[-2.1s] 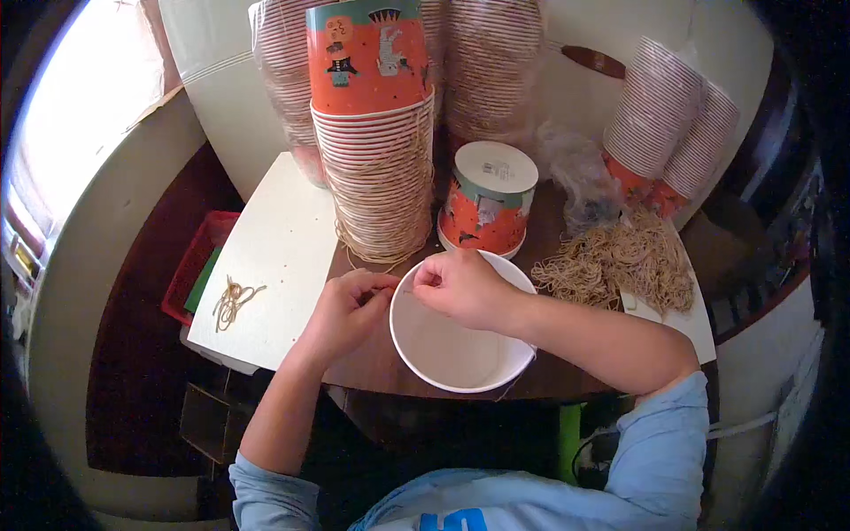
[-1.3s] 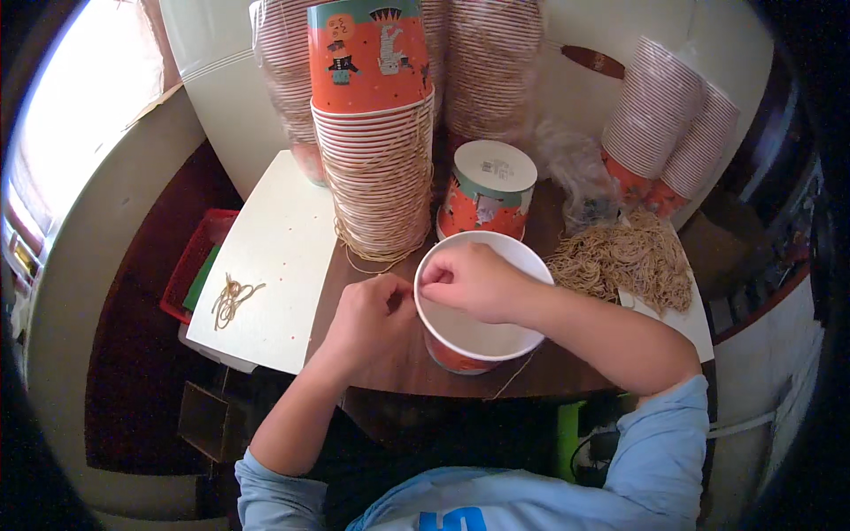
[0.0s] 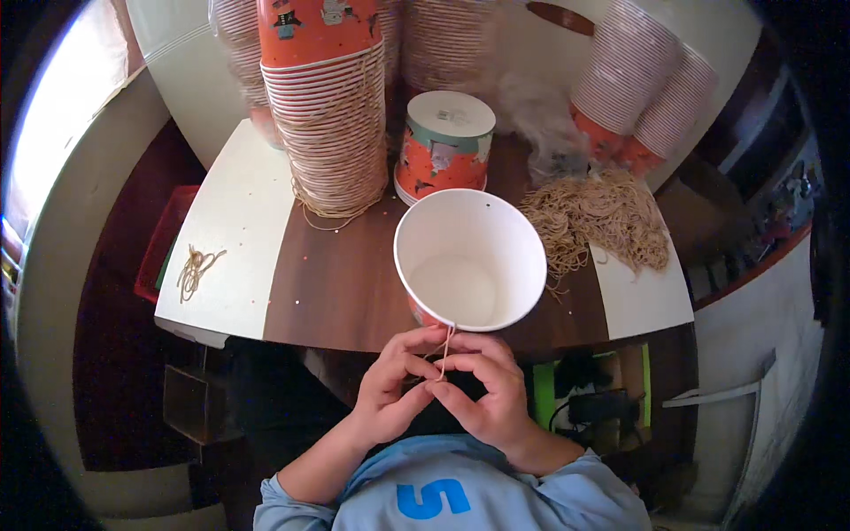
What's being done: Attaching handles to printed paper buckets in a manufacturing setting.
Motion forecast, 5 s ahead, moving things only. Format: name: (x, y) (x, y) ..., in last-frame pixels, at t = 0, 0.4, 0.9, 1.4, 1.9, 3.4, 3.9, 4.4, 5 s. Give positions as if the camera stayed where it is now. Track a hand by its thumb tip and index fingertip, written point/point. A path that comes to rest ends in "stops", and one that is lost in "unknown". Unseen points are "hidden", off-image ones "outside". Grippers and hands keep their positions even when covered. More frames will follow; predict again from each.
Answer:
orange printed paper bucket: (469, 263) (473, 260) (466, 261) (460, 261) (418, 257) (423, 253) (411, 252) (416, 256) (430, 253)
piece of twine: (446, 350) (466, 346) (463, 347) (452, 342) (437, 343) (428, 334) (433, 326) (460, 383) (418, 354)
left hand: (437, 383)/(437, 375) (459, 386)/(461, 369) (450, 367)/(463, 333) (451, 357)/(449, 347) (439, 352)/(438, 347) (404, 344)/(403, 341) (407, 343)/(415, 341) (446, 439)/(452, 437) (354, 400)/(365, 412)
right hand: (434, 382)/(448, 367) (461, 373)/(465, 364) (461, 374)/(461, 359) (468, 343)/(471, 333) (453, 343)/(437, 334) (451, 330)/(438, 330) (462, 324)/(474, 312) (454, 333)/(455, 325) (485, 361)/(482, 319)

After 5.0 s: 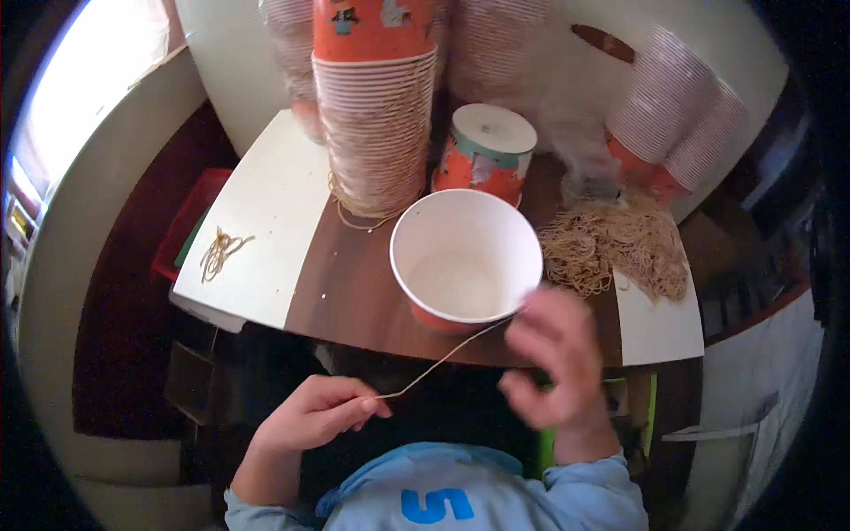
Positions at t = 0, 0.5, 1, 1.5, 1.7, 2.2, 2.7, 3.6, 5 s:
piece of twine: (444, 358) (452, 379) (439, 379) (501, 349) (490, 344) (508, 329) (503, 328) (513, 326) (512, 302)
left hand: (375, 397)/(382, 410) (394, 379)/(421, 408) (419, 421)/(428, 437) (411, 383)/(431, 408) (408, 385)/(426, 403) (426, 397)/(431, 398) (402, 257)/(405, 245) (410, 222)/(421, 215) (408, 368)/(411, 369)
right hand: (510, 370)/(516, 328) (471, 374)/(475, 371) (448, 448)/(434, 389) (433, 404)/(429, 387) (439, 400)/(435, 386) (446, 396)/(445, 383) (451, 265)/(453, 261) (436, 217)/(438, 221) (441, 390)/(433, 380)

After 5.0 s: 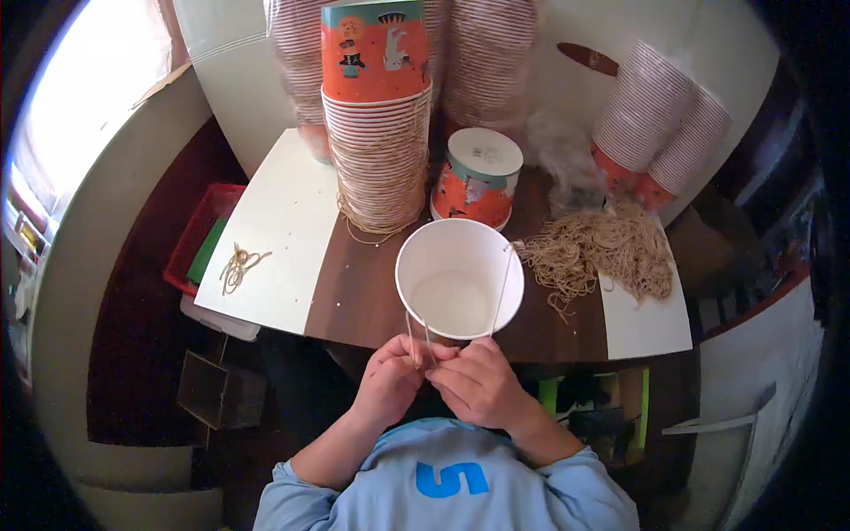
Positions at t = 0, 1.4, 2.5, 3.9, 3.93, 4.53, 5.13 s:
orange printed paper bucket: (458, 279) (440, 281) (447, 283) (389, 284) stops
piece of twine: (499, 305) (419, 331) (428, 344) (396, 351) stops
left hand: (414, 363)/(417, 364) (407, 341)/(411, 334) (419, 357)/(413, 351) (398, 362)/(393, 353) (399, 363)/(393, 352) (399, 364)/(398, 357) (399, 368)/(398, 368)
right hand: (443, 381)/(436, 372) (461, 324)/(465, 312) (448, 352)/(448, 341) (416, 350)/(401, 349) (416, 351)/(400, 349) (417, 347)/(405, 347) (422, 338)/(427, 333)

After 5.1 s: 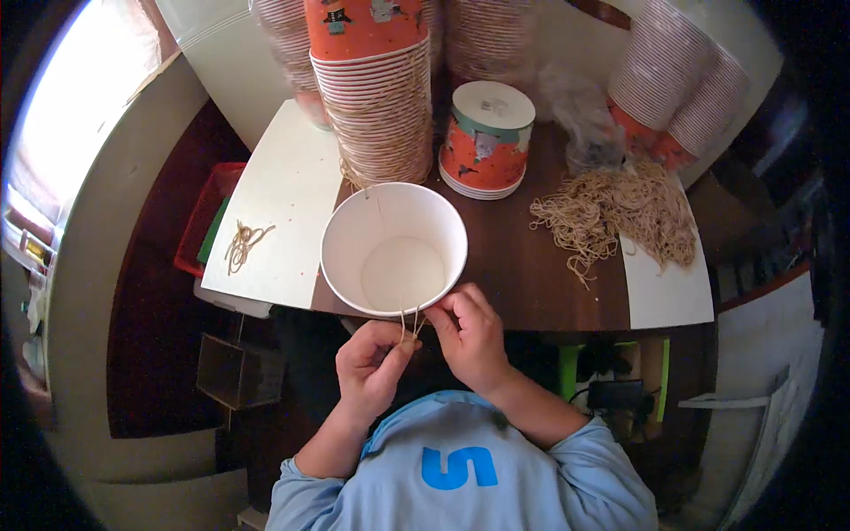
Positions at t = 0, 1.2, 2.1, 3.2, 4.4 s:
orange printed paper bucket: (394, 250) (410, 255) (287, 108) (364, 2) (364, 2)
piece of twine: (412, 327) (407, 333) (383, 237) hidden hidden
orange printed paper bucket: (486, 135) (486, 135) (486, 135) (485, 133) (521, 157)
left hand: (408, 343)/(408, 343) (377, 341)/(384, 341) (233, 202)/(218, 122) (419, 204)/(403, 180) (441, 148)/(452, 165)
right hand: (432, 309)/(438, 303) (430, 328)/(430, 319) (438, 148)/(416, 50) (495, 147)/(501, 121) (601, 168)/(582, 178)

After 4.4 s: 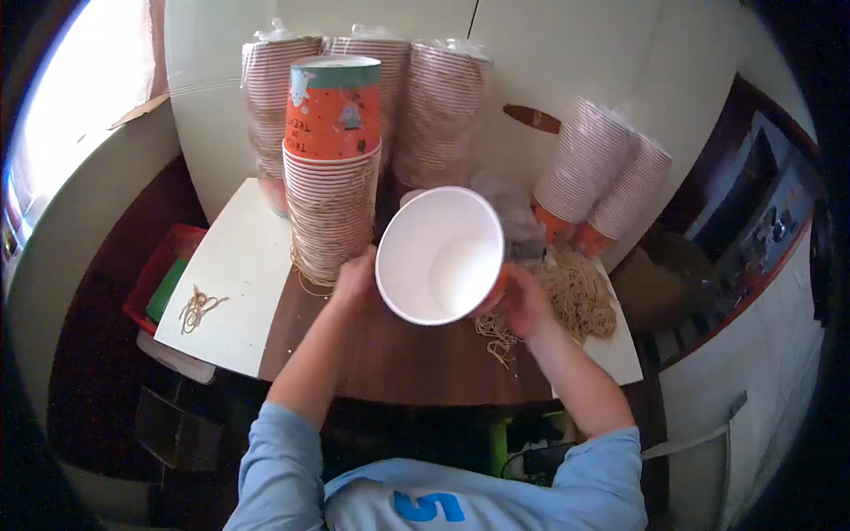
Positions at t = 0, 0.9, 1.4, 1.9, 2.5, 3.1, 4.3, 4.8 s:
orange printed paper bucket: (444, 256) (386, 315) stops
piece of twine: hidden hidden hidden (472, 288) (513, 240) (510, 187) (478, 255) (469, 302)
left hand: (376, 245)/(385, 261) (308, 310)/(312, 302) (320, 340)/(319, 336) (313, 344)/(313, 341) (331, 362)/(329, 352) (341, 378)/(332, 354) (371, 321)/(374, 327) (388, 314)/(389, 324)
right hand: (514, 262)/(497, 272) (499, 301)/(504, 300) (474, 291)/(485, 291) (472, 287)/(481, 287) (533, 207)/(530, 211) (532, 179)/(532, 186) (534, 221)/(528, 222) (504, 288)/(500, 293)

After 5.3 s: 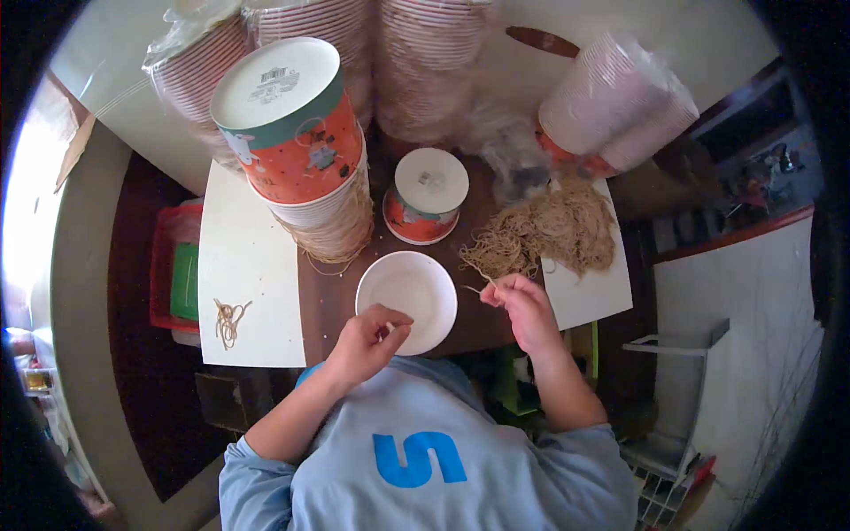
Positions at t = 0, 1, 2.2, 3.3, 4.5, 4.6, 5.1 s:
piece of twine: (483, 280) (450, 321) (431, 297) (504, 305) (472, 313) stops
left hand: (406, 329)/(408, 326) (386, 292)/(395, 294) (404, 327)/(413, 334) (396, 267)/(403, 254) (360, 285)/(366, 281) stops
right hand: (502, 285)/(495, 288) (504, 339)/(507, 337) (424, 329)/(423, 322) (573, 304)/(578, 302) (385, 286)/(387, 287) stops

